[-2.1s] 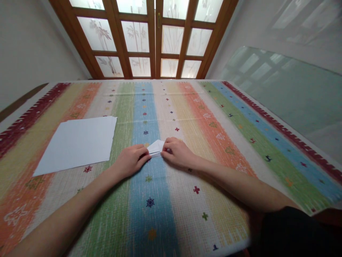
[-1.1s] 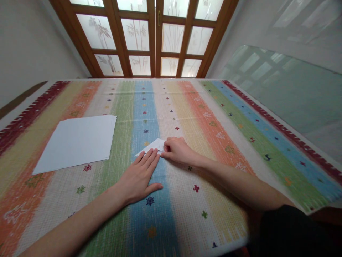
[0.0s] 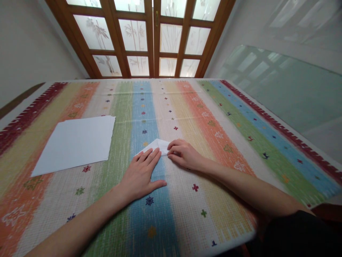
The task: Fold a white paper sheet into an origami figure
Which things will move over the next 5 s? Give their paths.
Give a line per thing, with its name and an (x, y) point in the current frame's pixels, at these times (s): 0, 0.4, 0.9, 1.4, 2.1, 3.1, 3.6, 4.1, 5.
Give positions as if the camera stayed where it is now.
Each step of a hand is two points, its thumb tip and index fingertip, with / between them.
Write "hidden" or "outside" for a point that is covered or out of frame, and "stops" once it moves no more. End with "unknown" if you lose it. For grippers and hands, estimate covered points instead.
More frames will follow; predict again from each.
left hand: (166, 183)/(162, 154) (166, 184)/(163, 154) (167, 184)/(163, 154) (155, 187)/(151, 160) (155, 162)/(153, 154) (154, 163)/(154, 155) (155, 164)/(153, 154) (156, 170)/(156, 152) (147, 180)/(148, 155)
right hand: (169, 155)/(168, 158) (166, 158)/(162, 157) (165, 168)/(160, 155) (168, 169)/(164, 159) (154, 144)/(150, 143) (160, 151)/(159, 153) (161, 154)/(161, 153) (167, 154)/(159, 152) (169, 181)/(162, 153)

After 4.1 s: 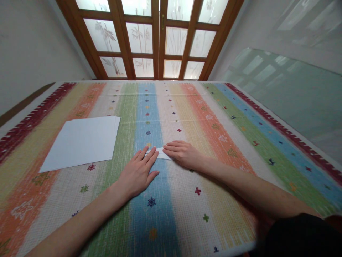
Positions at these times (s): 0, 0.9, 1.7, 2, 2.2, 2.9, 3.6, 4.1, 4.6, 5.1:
folded white origami paper: (161, 153) (162, 153) (162, 156) (162, 148) (162, 142) (158, 144) (160, 144) (160, 143) (161, 145) (161, 146)
left hand: (158, 171)/(159, 153) (150, 181)/(151, 156) (147, 153)/(146, 146) (148, 137)/(138, 128) (161, 142)/(158, 135) (154, 145)/(153, 132) (159, 147)/(150, 142) (159, 147)/(151, 143) (156, 153)/(158, 145) (158, 156)/(157, 144)
right hand: (170, 155)/(162, 154) (172, 183)/(165, 154) (166, 159)/(162, 150) (163, 149)/(165, 149) (165, 141)/(167, 141) (165, 153)/(161, 147) (163, 148)/(167, 142) (163, 147)/(168, 142) (169, 149)/(165, 144) (168, 151)/(166, 145)

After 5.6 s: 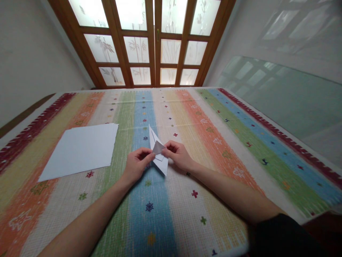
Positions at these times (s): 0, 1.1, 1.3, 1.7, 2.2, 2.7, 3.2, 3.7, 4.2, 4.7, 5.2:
left hand: (156, 155)/(154, 155) (155, 152)/(149, 150) (155, 152)/(149, 150) (153, 150)/(147, 151) (152, 151)/(151, 149) (154, 154)/(151, 147) (155, 153)/(152, 147) (156, 154)/(148, 144) (149, 154)/(155, 153) (152, 152)/(156, 151) (154, 152)/(147, 149)
right hand: (160, 152)/(164, 152) (160, 151)/(162, 142) (161, 150)/(163, 144) (161, 150)/(161, 143) (161, 151)/(161, 144) (163, 147)/(161, 143) (159, 151)/(159, 145) (160, 151)/(159, 144) (162, 148)/(161, 142) (162, 146)/(161, 143) (160, 151)/(163, 145)

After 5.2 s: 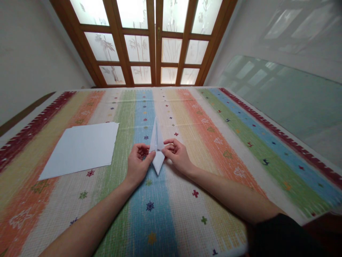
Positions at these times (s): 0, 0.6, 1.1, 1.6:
left hand: (155, 152)/(148, 149) (151, 153)/(154, 151) (155, 153)/(154, 151) (157, 154)/(151, 156)

